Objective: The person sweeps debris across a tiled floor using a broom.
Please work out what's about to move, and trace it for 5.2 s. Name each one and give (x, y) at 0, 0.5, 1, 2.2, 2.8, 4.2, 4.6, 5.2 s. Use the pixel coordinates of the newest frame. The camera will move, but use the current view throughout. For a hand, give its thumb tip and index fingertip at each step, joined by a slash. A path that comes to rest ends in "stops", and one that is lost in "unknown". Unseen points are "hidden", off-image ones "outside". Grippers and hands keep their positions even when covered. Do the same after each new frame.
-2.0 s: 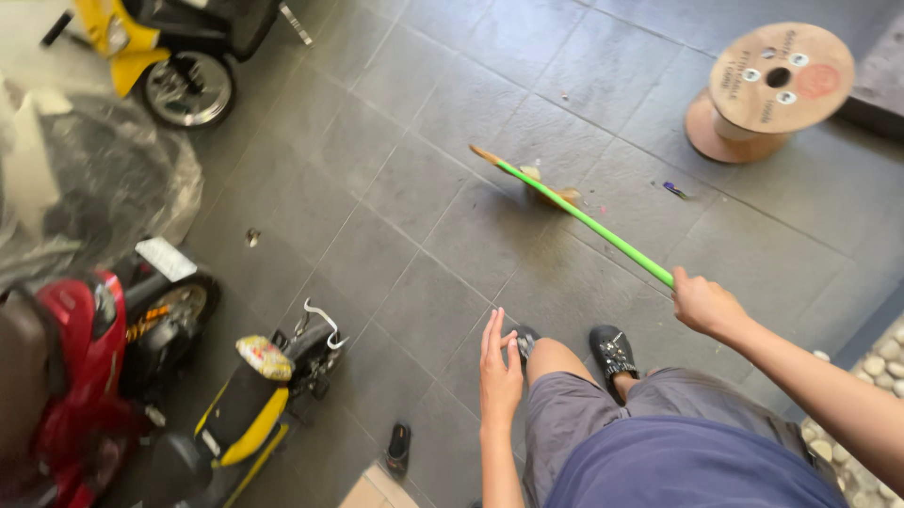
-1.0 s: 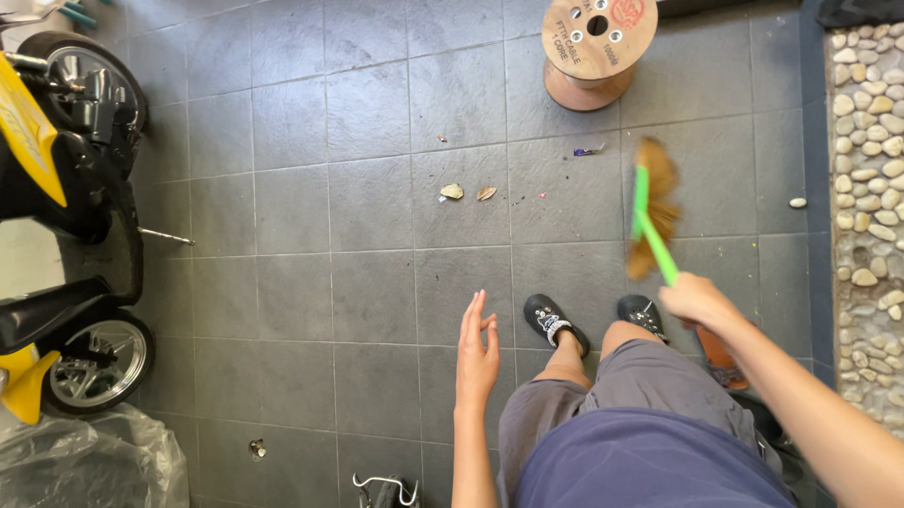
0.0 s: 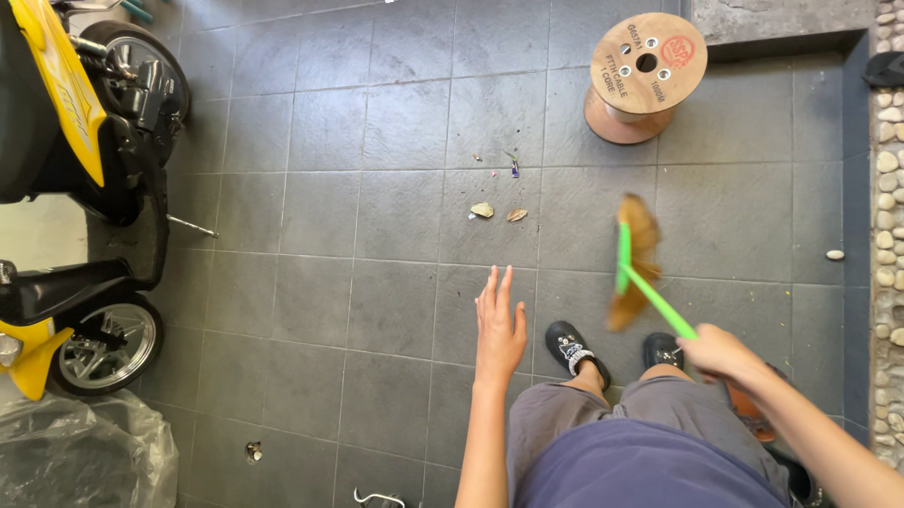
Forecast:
green-handled broom: (644, 288) (589, 205) (632, 282) (501, 405) (522, 199) (458, 189) (452, 251) (471, 104)
pale yellowish dry leaf: (482, 210) (482, 210) (482, 210) (482, 210) (459, 154) (388, 95) stops
small brown dry leaf: (517, 214) (445, 176) (444, 150) stops
left hand: (520, 306)/(507, 267) (518, 316)/(503, 277) (527, 309)/(514, 273) (531, 349)/(505, 322) (563, 317)/(529, 293) (455, 227)/(432, 205) (410, 217)/(390, 195) (412, 196)/(392, 175)
right hand: (678, 340)/(691, 355) (710, 285)/(707, 301) (686, 338)/(699, 349) (578, 374)/(583, 376) (607, 233)/(610, 233) (560, 248)/(562, 241) (510, 227)/(513, 230) (515, 186)/(523, 193)

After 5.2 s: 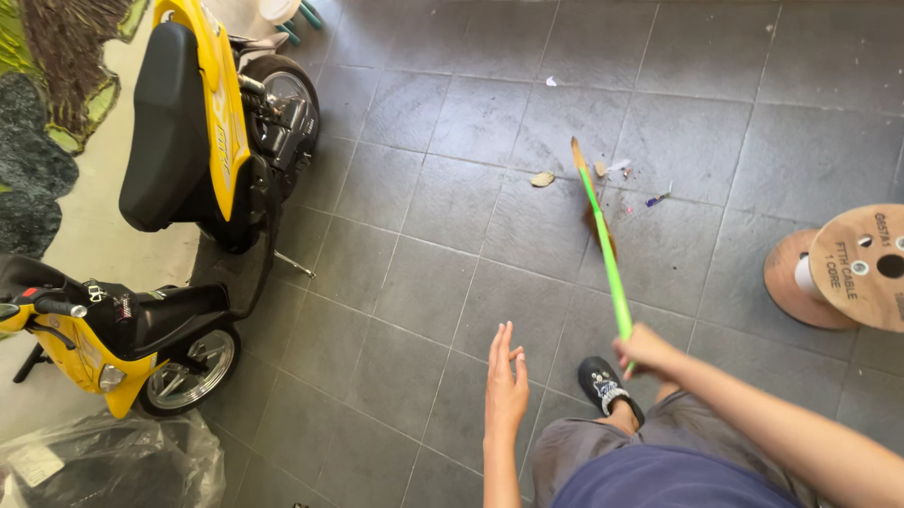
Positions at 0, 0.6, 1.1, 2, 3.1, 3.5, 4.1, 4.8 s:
green-handled broom: (605, 240) (542, 354) (595, 203) (553, 265) (465, 192) (544, 105) (555, 45) (659, 241)
pale yellowish dry leaf: (542, 179) (542, 179) (567, 122) (604, 107) stops
left hand: (520, 356)/(507, 323) (531, 325)/(522, 293) (513, 315)/(505, 290) (527, 231)/(516, 213) (444, 127)/(440, 107) (439, 100)/(439, 77) (470, 83)/(476, 59) (507, 85)/(524, 66)
right hand: (614, 345)/(619, 356) (596, 366)/(597, 372) (632, 262)/(636, 266) (624, 256)/(622, 264) (504, 196)/(507, 201) (611, 138)/(599, 144) (571, 137)/(578, 144) (606, 319)/(600, 330)

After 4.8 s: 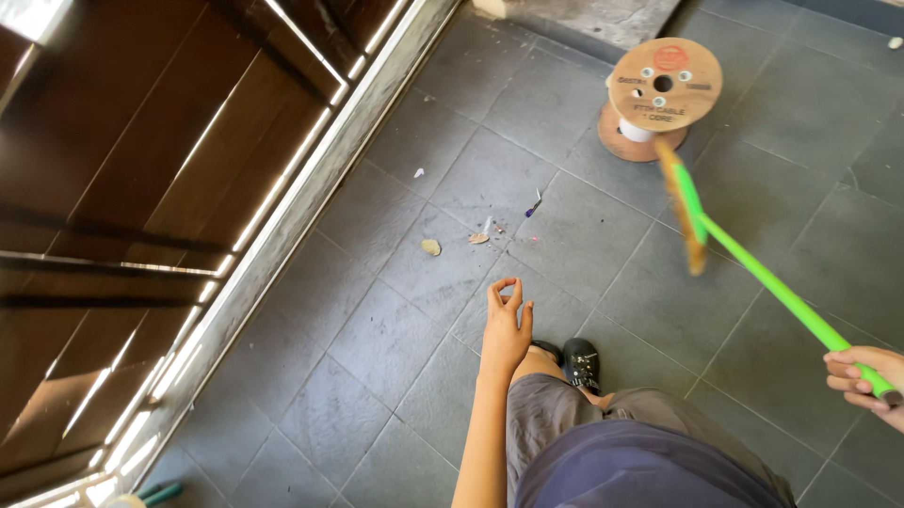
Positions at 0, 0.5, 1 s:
green-handled broom: (740, 254) (695, 334) (578, 235)
purple wrapper scrap: (533, 209) (533, 209) (485, 203)
left hand: (530, 306)/(521, 281) (494, 359)/(480, 329) (480, 343)/(473, 316)
right hand: (819, 347)/(836, 361) (651, 363)/(658, 365) (651, 306)/(656, 306)

